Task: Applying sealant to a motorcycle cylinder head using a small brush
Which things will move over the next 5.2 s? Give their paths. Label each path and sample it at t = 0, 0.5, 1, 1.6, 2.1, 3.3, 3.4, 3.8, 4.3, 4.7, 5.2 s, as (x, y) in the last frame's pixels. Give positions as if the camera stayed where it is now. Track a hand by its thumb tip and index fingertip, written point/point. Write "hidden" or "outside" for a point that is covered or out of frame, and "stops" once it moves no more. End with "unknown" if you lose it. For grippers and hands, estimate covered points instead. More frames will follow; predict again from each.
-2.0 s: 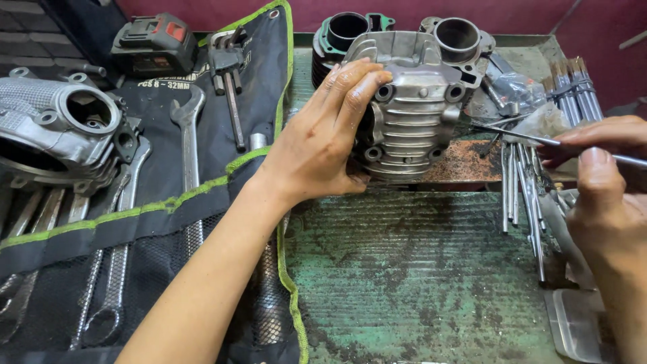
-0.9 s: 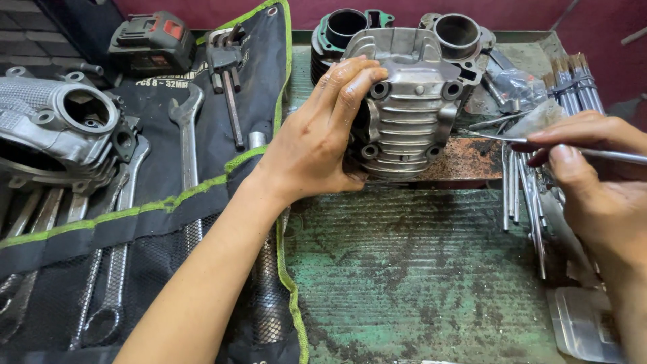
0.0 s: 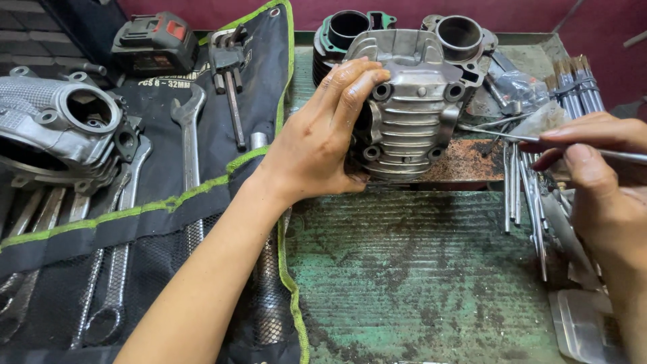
right hand: (572, 148)/(553, 140) (567, 142)/(550, 140) (545, 144)/(528, 138) (558, 146)/(536, 147) (557, 148)/(532, 148) (557, 151)/(534, 141) (544, 142)/(525, 139) (571, 122)/(549, 134) (553, 135)/(533, 144) (544, 138)/(525, 146) (546, 137)/(527, 142)

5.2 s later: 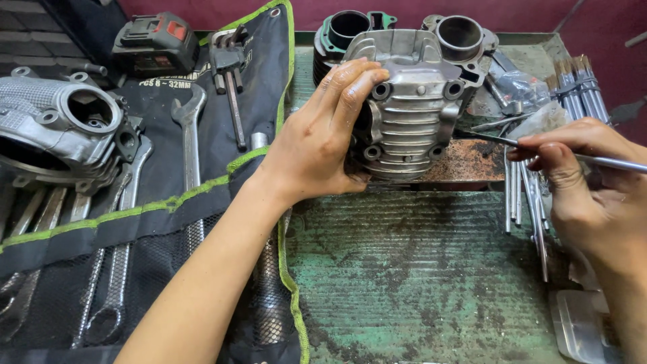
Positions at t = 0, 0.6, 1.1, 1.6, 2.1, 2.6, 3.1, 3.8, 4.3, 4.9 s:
small silver-handled brush: (551, 153) (550, 154) (550, 155) (549, 155) (554, 161) (557, 135) (559, 146) (565, 134) stops
right hand: (546, 137)/(527, 142) (542, 140)/(525, 148) (545, 142)/(528, 150) (542, 143)/(525, 150) (531, 153)/(516, 151) (564, 120)/(542, 131) (548, 133)/(526, 134) (601, 136)/(577, 133) (606, 144)/(584, 135) (594, 145)/(575, 135)

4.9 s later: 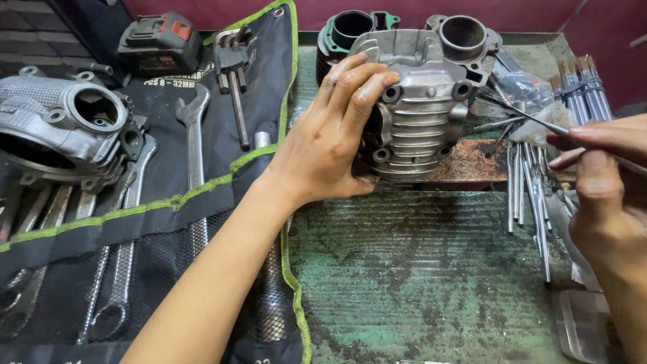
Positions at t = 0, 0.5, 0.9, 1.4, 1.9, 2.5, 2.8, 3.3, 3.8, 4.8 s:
finned silver cylinder head: (414, 109) (418, 106) (421, 112) (427, 109) (436, 103) (418, 102) (421, 104) (426, 105) (412, 101) (405, 97)
small silver-handled brush: (568, 132) (573, 134) (575, 139) (598, 128) (578, 161) (559, 172) (540, 180) (543, 184) (542, 181) (572, 142)
left hand: (378, 172)/(392, 75) (393, 172)/(398, 74) (383, 177)/(413, 99) (399, 180)/(438, 67) (419, 178)/(456, 56) (390, 165)/(407, 55) (393, 173)/(421, 64) (401, 173)/(421, 71) (391, 161)/(391, 61) (398, 156)/(377, 56)
right hand: (597, 145)/(577, 135) (604, 148)/(580, 135) (605, 150)/(580, 140) outside/(624, 141) (613, 180)/(595, 161) (582, 180)/(563, 176) (557, 179)/(539, 189) (573, 193)/(543, 186) (533, 178)/(519, 175) (594, 137)/(571, 142)

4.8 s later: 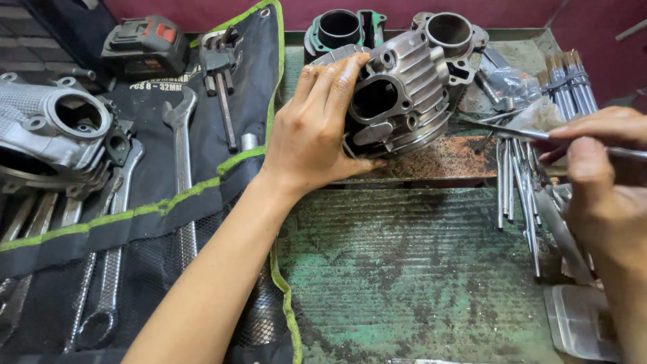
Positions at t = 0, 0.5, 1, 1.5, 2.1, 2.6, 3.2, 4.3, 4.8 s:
finned silver cylinder head: (389, 97) (386, 93) (387, 93) (386, 91) (391, 98) (395, 96) (403, 92) (405, 108) (406, 105)
small silver-handled brush: (556, 140) (511, 198) (492, 193) (533, 146) (530, 147) (546, 135) (559, 126) (553, 134) (570, 96)
left hand: (386, 157)/(359, 57) (381, 155)/(349, 53) (389, 152)/(347, 56) (389, 151)/(348, 54) (387, 181)/(353, 52) (383, 164)/(363, 47) (342, 131)/(382, 141) (369, 141)/(397, 138) (381, 136)/(411, 129)
right hand: (578, 134)/(556, 139) (514, 204)/(488, 192) (496, 196)/(475, 186) (553, 155)/(537, 143) (532, 148)/(519, 140) (576, 148)/(554, 137) (591, 138)/(566, 126) (555, 138)/(546, 122) (590, 110)/(570, 90)

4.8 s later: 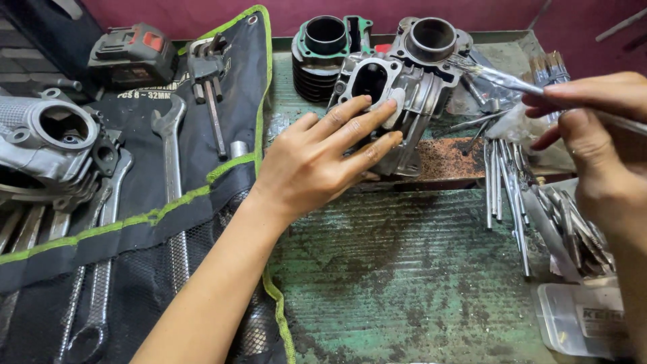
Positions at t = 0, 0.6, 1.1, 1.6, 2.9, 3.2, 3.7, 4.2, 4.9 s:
finned silver cylinder head: (392, 109) (379, 106) (382, 112) (383, 112) (376, 103) stops
small silver-handled brush: (551, 97) (531, 116) (523, 133) (526, 131) (509, 149) (511, 152) (507, 157) (511, 140) (509, 153)
left hand: (369, 140)/(398, 132) (374, 158)/(378, 125) (378, 172)/(390, 141) (378, 174)/(390, 142) (377, 157)/(386, 116) (378, 157)/(385, 116) (377, 156)/(386, 117) (378, 158)/(385, 116) (361, 151)/(370, 114)
right hand: (570, 110)/(550, 91) (559, 124)/(541, 111) (551, 135)/(529, 130) (563, 136)/(537, 130) (520, 157)/(498, 144) (529, 157)/(502, 148) (511, 157)/(486, 151) (544, 149)/(517, 138) (509, 155)/(493, 151)

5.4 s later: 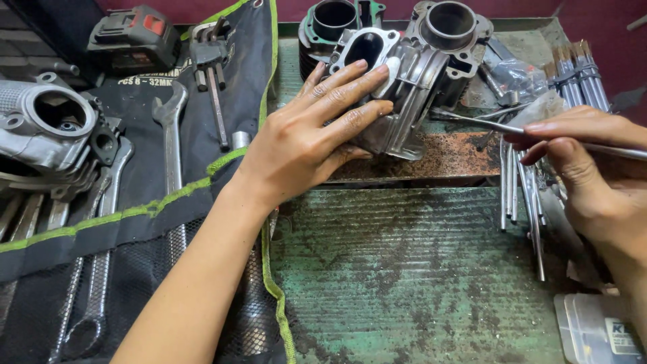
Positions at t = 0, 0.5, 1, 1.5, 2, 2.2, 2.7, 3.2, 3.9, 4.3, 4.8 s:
small silver-handled brush: (538, 134) (533, 148) (532, 153) (522, 155) (513, 172) (520, 153) (519, 160) (521, 166) (538, 143) (524, 166) (509, 174)
right hand: (554, 142)/(533, 132) (541, 161)/(521, 146) (538, 163)/(515, 147) (530, 169)/(508, 148) (515, 179)/(498, 163) (522, 162)/(507, 145) (524, 172)/(502, 152) (525, 176)/(503, 160) (515, 183)/(497, 166) (529, 177)/(505, 159) (507, 181)/(489, 164)

